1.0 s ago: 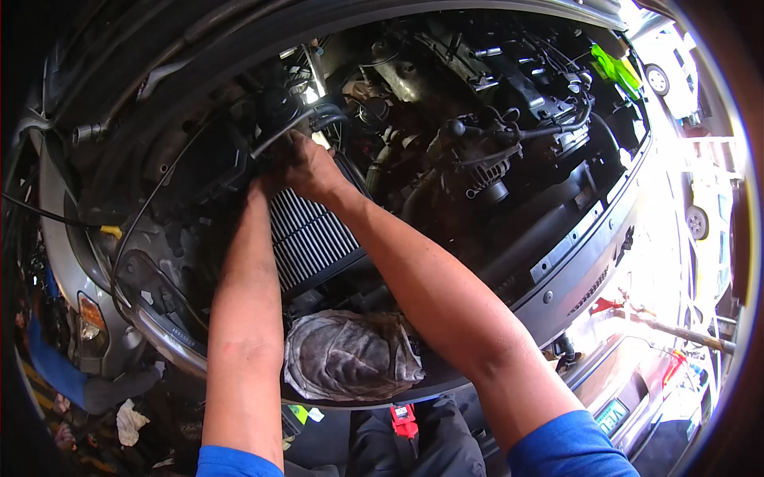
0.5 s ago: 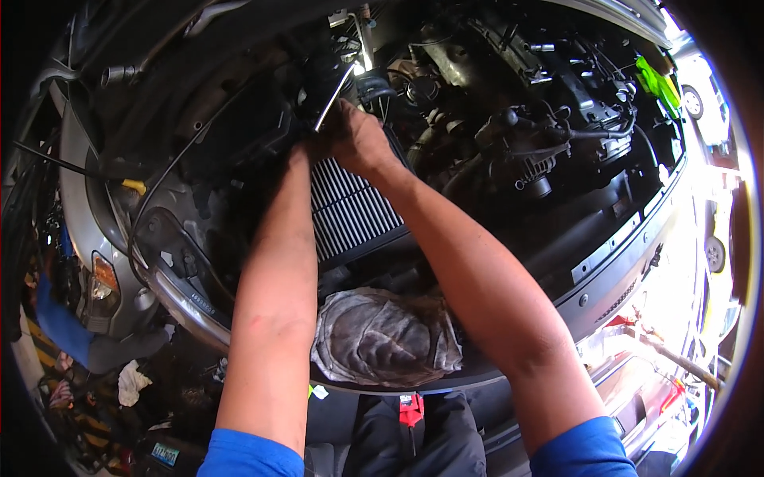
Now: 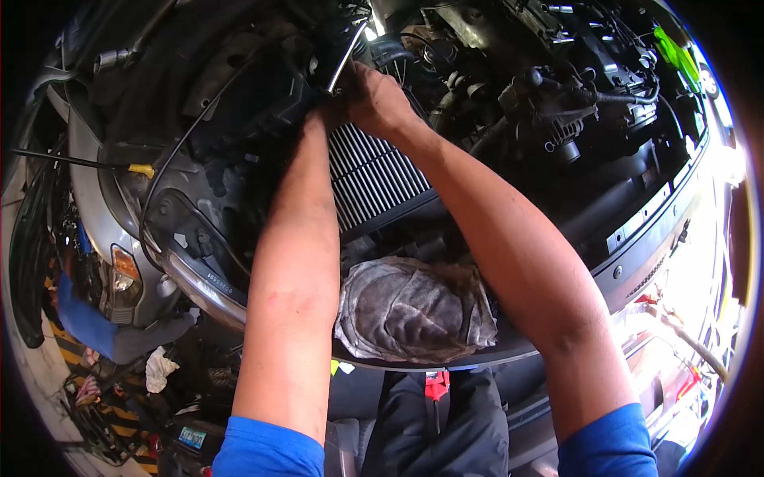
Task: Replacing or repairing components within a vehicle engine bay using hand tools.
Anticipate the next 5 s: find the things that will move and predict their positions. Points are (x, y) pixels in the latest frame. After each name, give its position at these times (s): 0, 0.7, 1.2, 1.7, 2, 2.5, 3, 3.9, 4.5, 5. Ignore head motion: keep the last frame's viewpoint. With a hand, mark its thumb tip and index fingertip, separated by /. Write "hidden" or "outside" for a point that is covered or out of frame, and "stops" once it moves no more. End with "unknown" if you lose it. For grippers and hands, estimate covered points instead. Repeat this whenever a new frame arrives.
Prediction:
metal T-handle socket wrench: (347, 61) (324, 54) (315, 59) (353, 63) (347, 56) (337, 63) (335, 65) (333, 64) (343, 53) (346, 61)
right hand: (339, 83)/(344, 73) (338, 85)/(341, 64) (339, 101)/(345, 75) (348, 109)/(354, 74) (336, 94)/(338, 71) (337, 86)/(349, 75) (343, 92)/(348, 78) (353, 91)/(362, 72) (341, 94)/(347, 70) (345, 98)/(350, 78)

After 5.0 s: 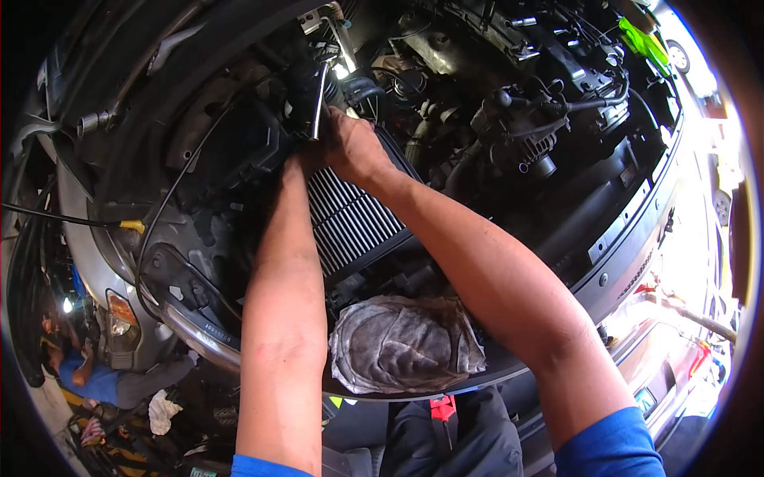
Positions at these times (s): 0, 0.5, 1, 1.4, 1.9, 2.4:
metal T-handle socket wrench: (321, 101) (330, 89) (345, 84) (306, 109) (333, 100) (317, 108)
left hand: (309, 147)/(318, 129) (306, 149)/(316, 133) (329, 135)/(335, 125) (311, 128)/(311, 115) (323, 137)/(317, 121) (313, 132)/(317, 110)
right hand: (322, 141)/(326, 120) (330, 133)/(339, 109) (341, 126)/(346, 109) (319, 138)/(323, 125) (314, 131)/(317, 109) (314, 139)/(318, 119)

